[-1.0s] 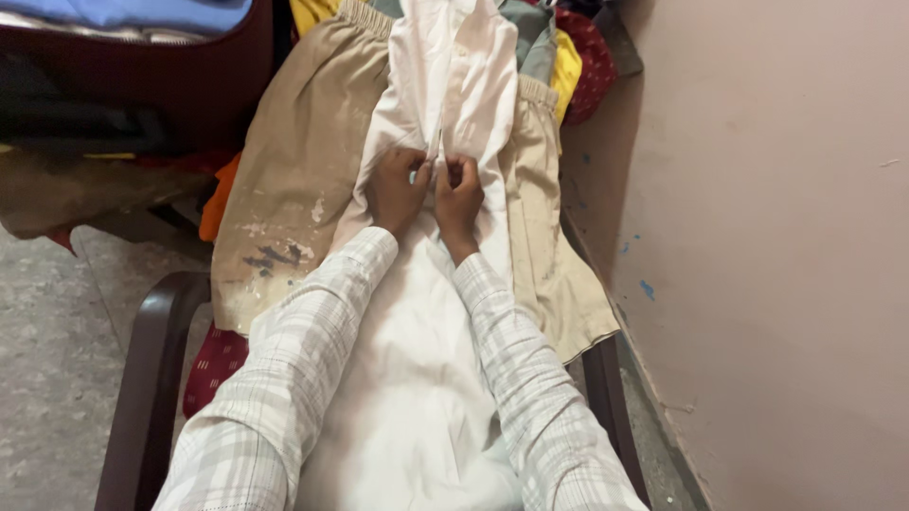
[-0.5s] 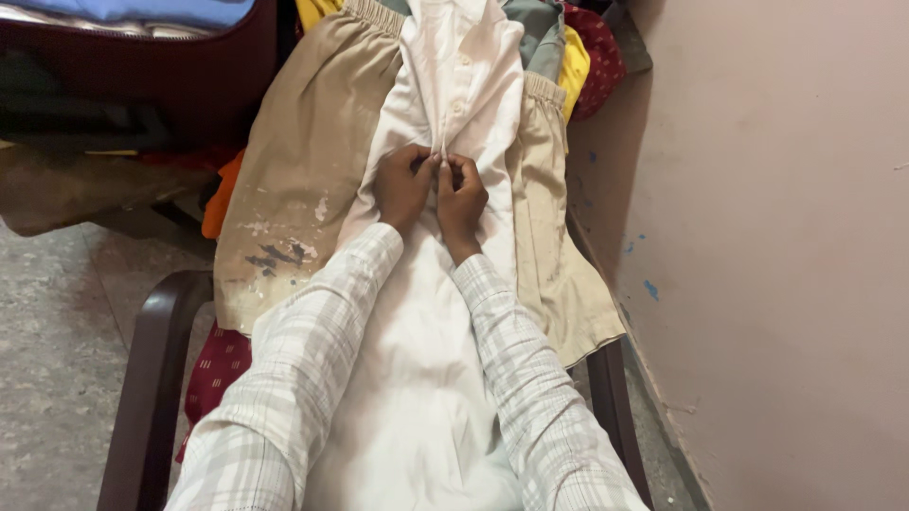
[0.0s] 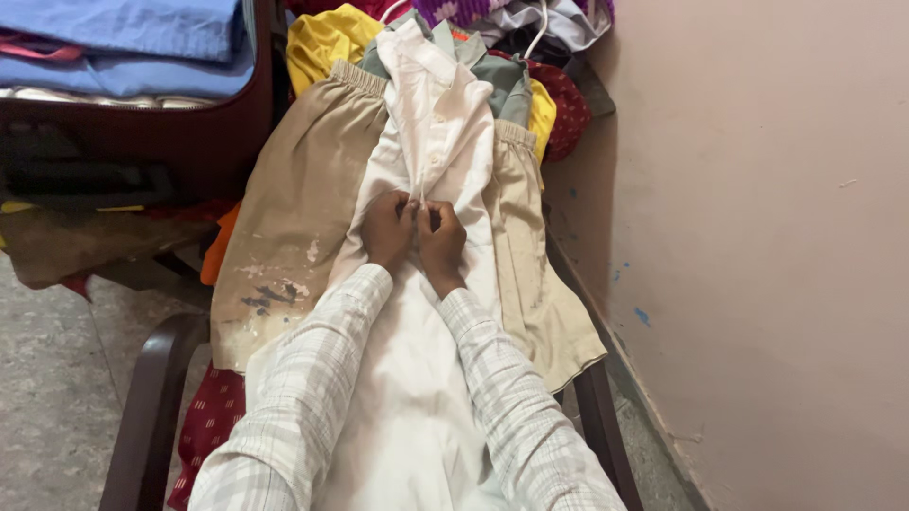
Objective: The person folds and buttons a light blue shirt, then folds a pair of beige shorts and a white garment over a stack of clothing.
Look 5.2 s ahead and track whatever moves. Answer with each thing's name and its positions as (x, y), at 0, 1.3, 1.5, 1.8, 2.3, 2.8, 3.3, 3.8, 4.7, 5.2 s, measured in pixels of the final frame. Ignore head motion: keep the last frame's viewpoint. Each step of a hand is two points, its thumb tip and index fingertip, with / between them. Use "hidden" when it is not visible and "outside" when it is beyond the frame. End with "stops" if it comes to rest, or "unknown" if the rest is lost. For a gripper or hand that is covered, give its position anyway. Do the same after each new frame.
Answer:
left hand: (412, 203)/(409, 202) (409, 211)/(405, 205) (409, 210)/(405, 204) (410, 207)/(407, 203) (410, 210)/(408, 208) (408, 213)/(406, 205) (411, 209)/(408, 204) (421, 197)/(406, 179) (414, 211)/(410, 211) (415, 212)/(417, 212)
right hand: (422, 207)/(426, 206) (420, 216)/(422, 216) (418, 216)/(419, 216) (420, 212)/(421, 210) (423, 212)/(426, 208) (425, 210)/(425, 208) (428, 190)/(447, 178) (442, 191)/(443, 183) (427, 218)/(430, 213) (429, 217)/(427, 213)

